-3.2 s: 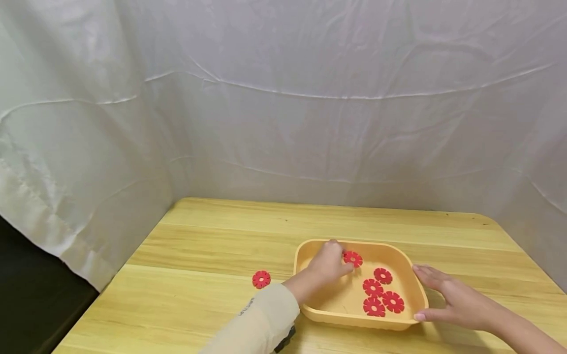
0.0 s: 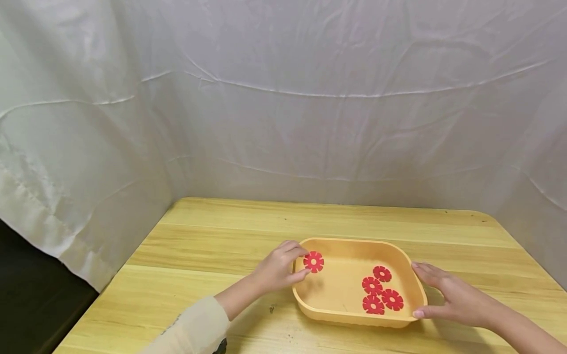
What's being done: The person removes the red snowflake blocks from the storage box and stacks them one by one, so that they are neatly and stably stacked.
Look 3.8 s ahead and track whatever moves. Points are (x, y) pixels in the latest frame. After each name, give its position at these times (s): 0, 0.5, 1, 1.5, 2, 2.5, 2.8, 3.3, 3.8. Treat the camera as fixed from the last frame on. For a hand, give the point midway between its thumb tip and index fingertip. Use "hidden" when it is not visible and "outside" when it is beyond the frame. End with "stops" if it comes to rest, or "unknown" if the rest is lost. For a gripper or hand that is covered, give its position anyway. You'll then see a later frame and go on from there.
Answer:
red snowflake block: (314, 262) (301, 261) (288, 262) (275, 267) (265, 271) (261, 276) stops
left hand: (310, 263) (297, 262) (285, 264) (272, 269) (263, 273) (259, 277) stops

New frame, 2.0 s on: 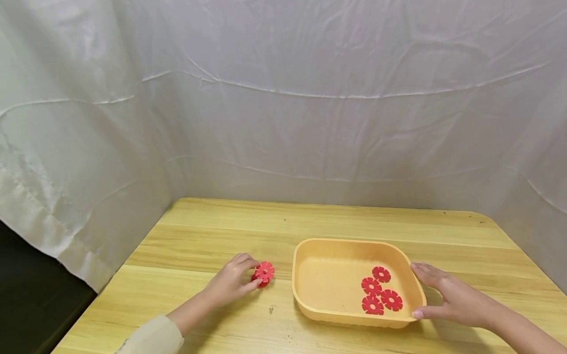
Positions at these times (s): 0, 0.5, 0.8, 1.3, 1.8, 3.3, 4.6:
left hand: (263, 273) (259, 278) (258, 278) (258, 278) (258, 279) (260, 257) (295, 257)

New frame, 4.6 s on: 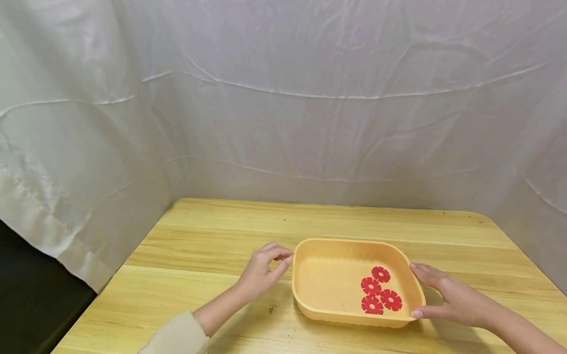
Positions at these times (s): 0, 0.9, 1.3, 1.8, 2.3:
left hand: (294, 257) (322, 253) (334, 254) (350, 255) (362, 256)

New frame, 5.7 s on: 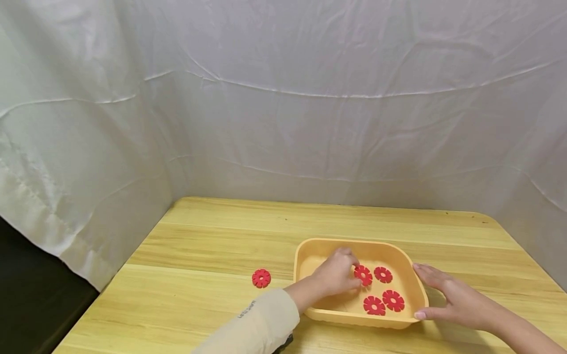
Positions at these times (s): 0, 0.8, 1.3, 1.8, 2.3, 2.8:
red snowflake block: (362, 275) (358, 270) (353, 264) (346, 261) (341, 260) (331, 254)
left hand: (361, 276) (356, 269) (350, 265) (344, 263) (339, 262) (330, 255)

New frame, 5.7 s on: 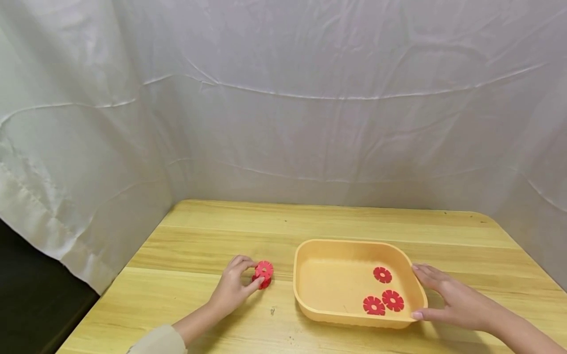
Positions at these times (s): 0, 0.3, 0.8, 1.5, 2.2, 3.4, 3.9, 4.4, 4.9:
left hand: (262, 273) (260, 278) (260, 280) (260, 282) (258, 280) (280, 262) (298, 263) (321, 261) (339, 262)

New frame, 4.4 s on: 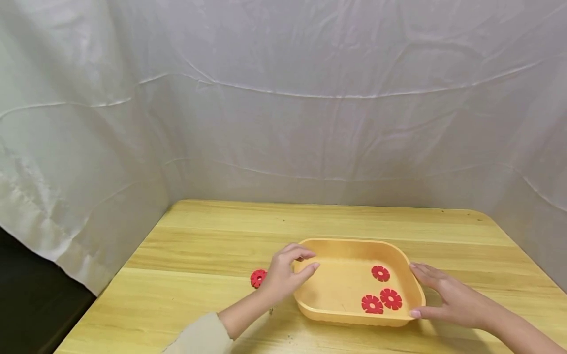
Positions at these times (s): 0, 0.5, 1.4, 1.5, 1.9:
left hand: (320, 260) (337, 261) (363, 272) (365, 273) (376, 285)

